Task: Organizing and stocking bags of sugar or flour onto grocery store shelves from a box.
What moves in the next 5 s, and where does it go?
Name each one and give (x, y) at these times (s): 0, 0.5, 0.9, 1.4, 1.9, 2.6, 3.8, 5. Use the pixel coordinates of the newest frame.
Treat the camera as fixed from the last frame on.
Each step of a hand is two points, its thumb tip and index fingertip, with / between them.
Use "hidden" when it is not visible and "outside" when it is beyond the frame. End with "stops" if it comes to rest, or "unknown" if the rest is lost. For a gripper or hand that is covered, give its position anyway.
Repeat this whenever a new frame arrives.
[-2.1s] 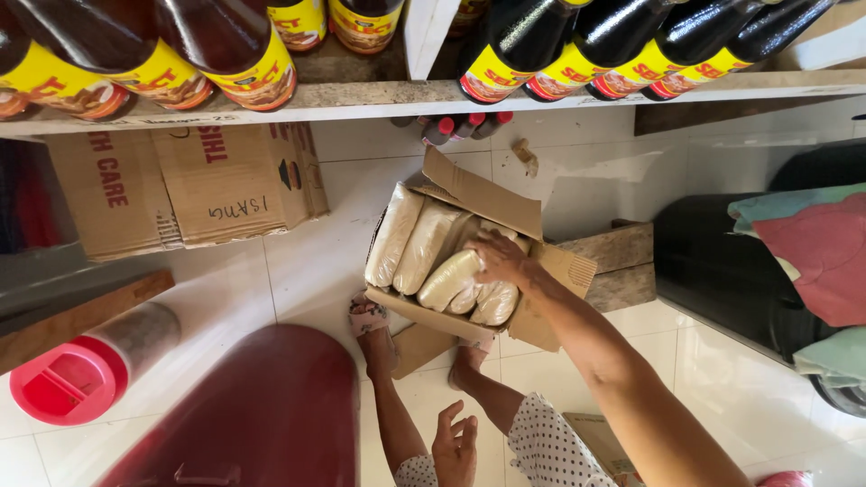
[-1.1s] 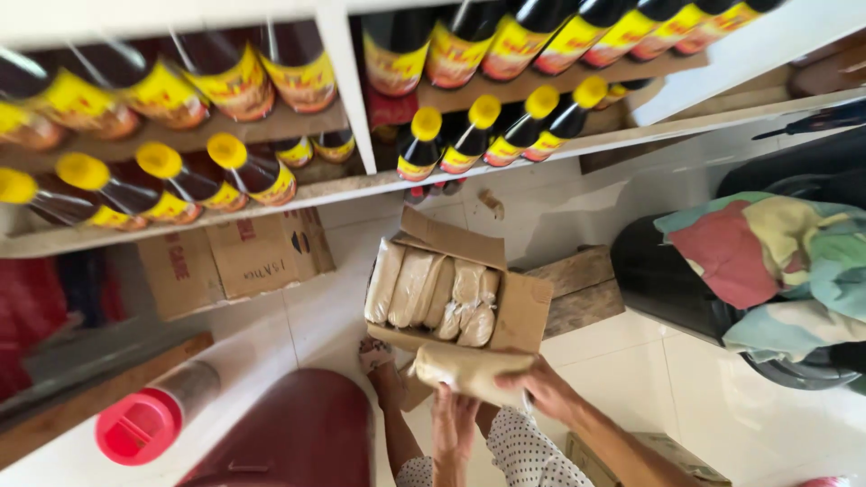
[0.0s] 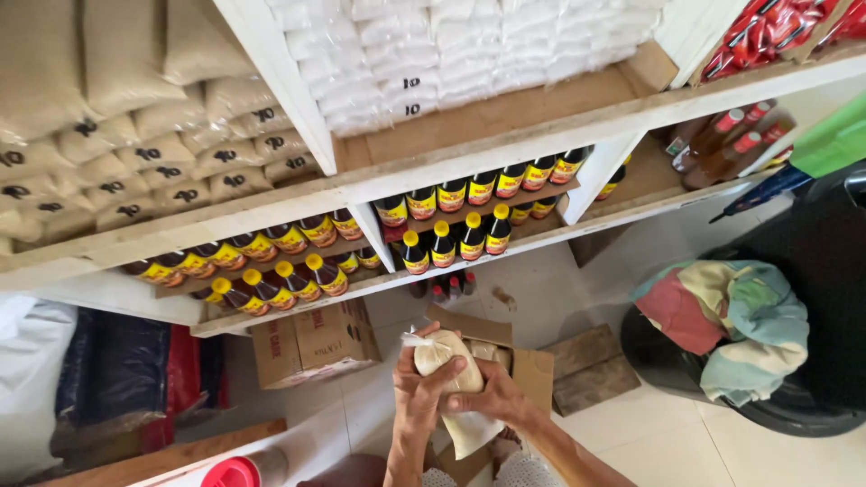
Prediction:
clear bag of brown sugar: (456, 392) (448, 373) (465, 379) (404, 379) (263, 341) outside (0, 38) outside
left hand: (460, 362)/(439, 325) (467, 353)/(436, 308) (484, 349)/(451, 305) (357, 297)/(346, 279) (162, 234)/(178, 214) (11, 204)/outside outside outside
right hand: (451, 407)/(447, 377) (466, 422)/(454, 362) (480, 414)/(459, 383) (425, 453)/(395, 360) (252, 347)/(269, 271) outside outside outside

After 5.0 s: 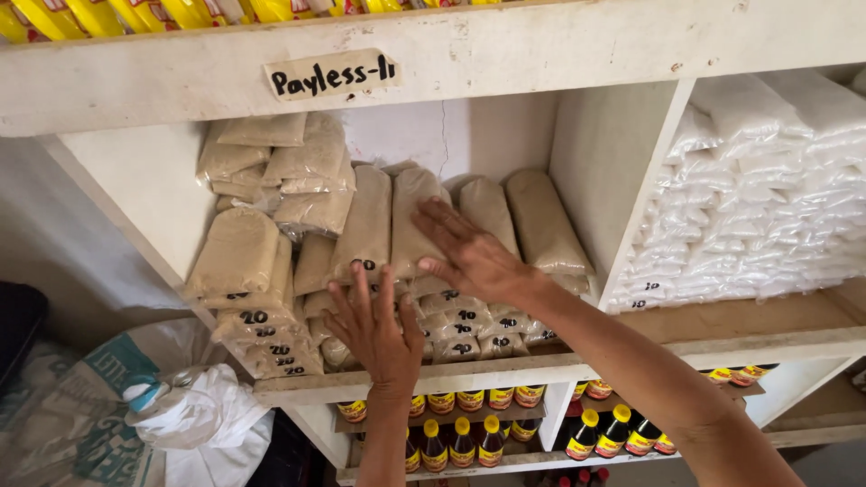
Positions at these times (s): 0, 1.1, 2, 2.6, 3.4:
left hand: (401, 296)/(379, 271) (416, 298)/(395, 266) (622, 451)/(588, 393) (482, 268)/(439, 221) (466, 267)/(460, 239)
right hand: (419, 268)/(415, 213) (418, 229)/(408, 198) (569, 421)/(530, 392) outside/(590, 455) (416, 211)/(399, 205)

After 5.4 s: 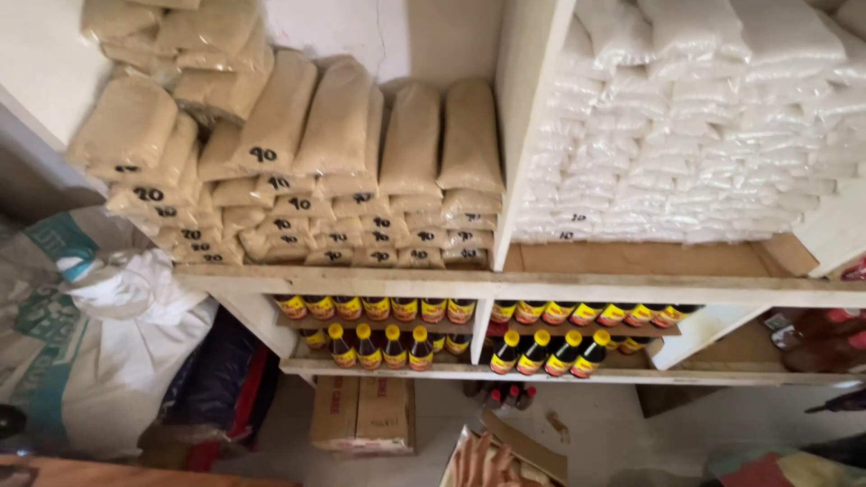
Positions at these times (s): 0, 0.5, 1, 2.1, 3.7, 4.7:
clear bag of brown sugar: hidden (510, 449) (510, 449) (486, 433) (494, 435) outside
left hand: (517, 472)/(504, 446) outside outside outside unknown

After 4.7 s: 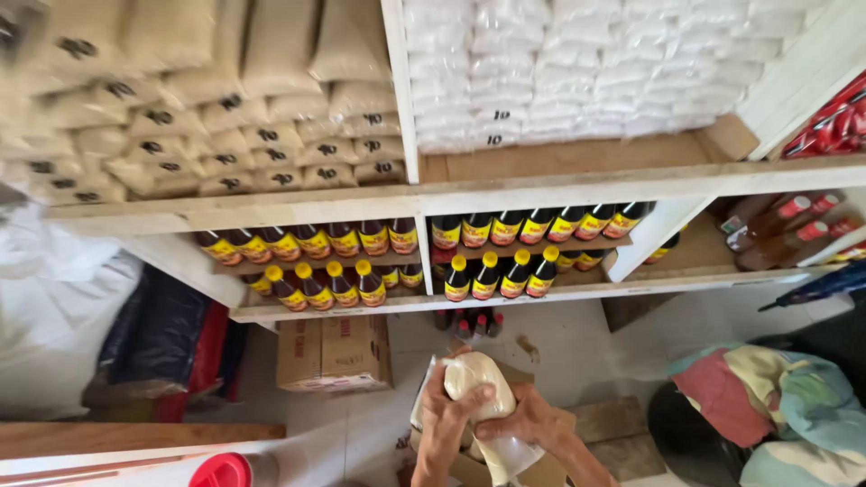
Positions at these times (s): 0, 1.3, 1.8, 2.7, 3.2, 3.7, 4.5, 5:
clear bag of brown sugar: (490, 410) (476, 383) (458, 382) (385, 321) (324, 222) (253, 49) (263, 12) (265, 19)
left hand: (488, 392)/(468, 354) (471, 316)/(447, 278) (453, 309)/(440, 282) (386, 285)/(368, 220) (311, 285)/(315, 243) (219, 165)/(232, 141) (225, 120)/(235, 97) (227, 119)/(229, 88)
right hand: (482, 437)/(478, 407) (491, 478)/(472, 431) (471, 405)/(448, 366) (392, 306)/(397, 260) (325, 174)/(339, 149) outside outside outside

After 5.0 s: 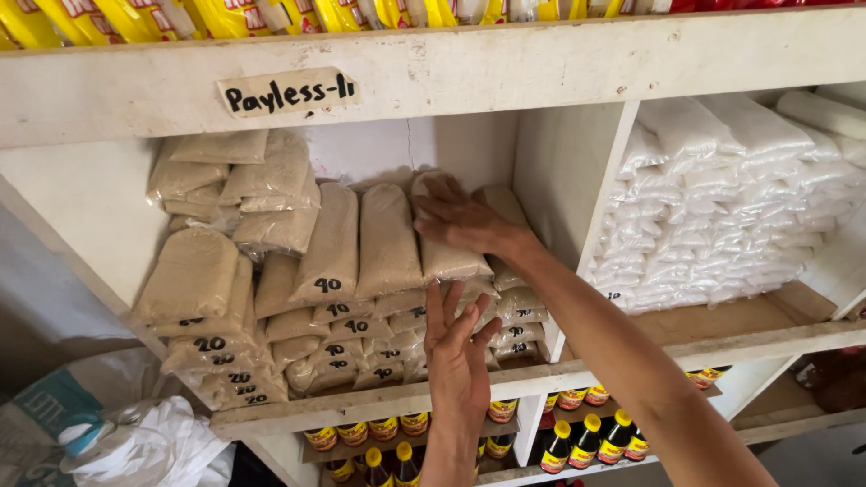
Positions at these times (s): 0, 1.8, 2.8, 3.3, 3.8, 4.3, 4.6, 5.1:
clear bag of brown sugar: (448, 230) (431, 227) stops
right hand: (418, 217)/(415, 186) (449, 292)/(445, 243) (443, 307)/(428, 282) unknown

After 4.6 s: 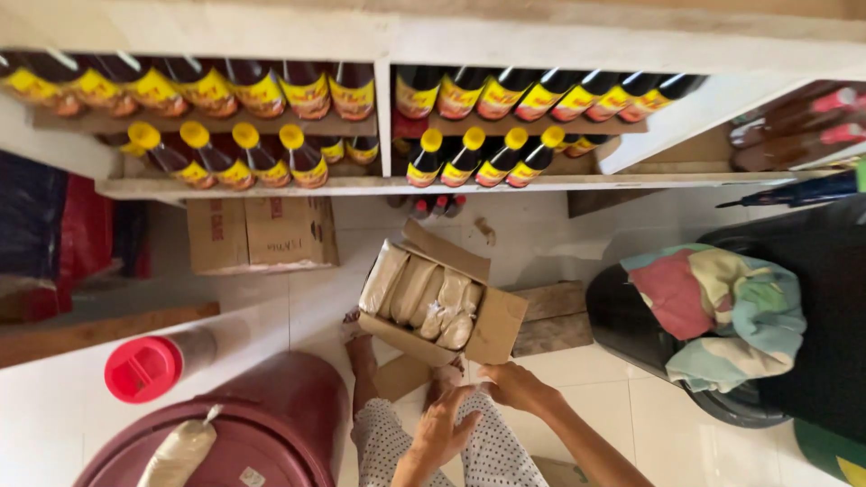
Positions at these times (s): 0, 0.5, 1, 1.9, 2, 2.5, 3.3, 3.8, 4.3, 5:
clear bag of brown sugar: (382, 279) (382, 279) (382, 242) (401, 254) (400, 255) (394, 260) (384, 327) (388, 389) (385, 421) (388, 441)
left hand: (476, 412)/(473, 388) (445, 359)/(440, 349) (430, 351)/(425, 343) (434, 343)/(430, 337) (436, 342)/(432, 336) (437, 345)/(432, 339) (380, 308)/(379, 296) (385, 356)/(376, 311) (371, 341)/(372, 294) (402, 402)/(377, 284)
right hand: (484, 386)/(482, 378) (434, 302)/(428, 294) (402, 234)/(402, 208) (419, 242)/(423, 229) (421, 245)/(421, 232) (409, 257)/(400, 245) (397, 358)/(392, 338) (392, 417)/(386, 369) (387, 399)/(381, 373) (383, 480)/(383, 382)

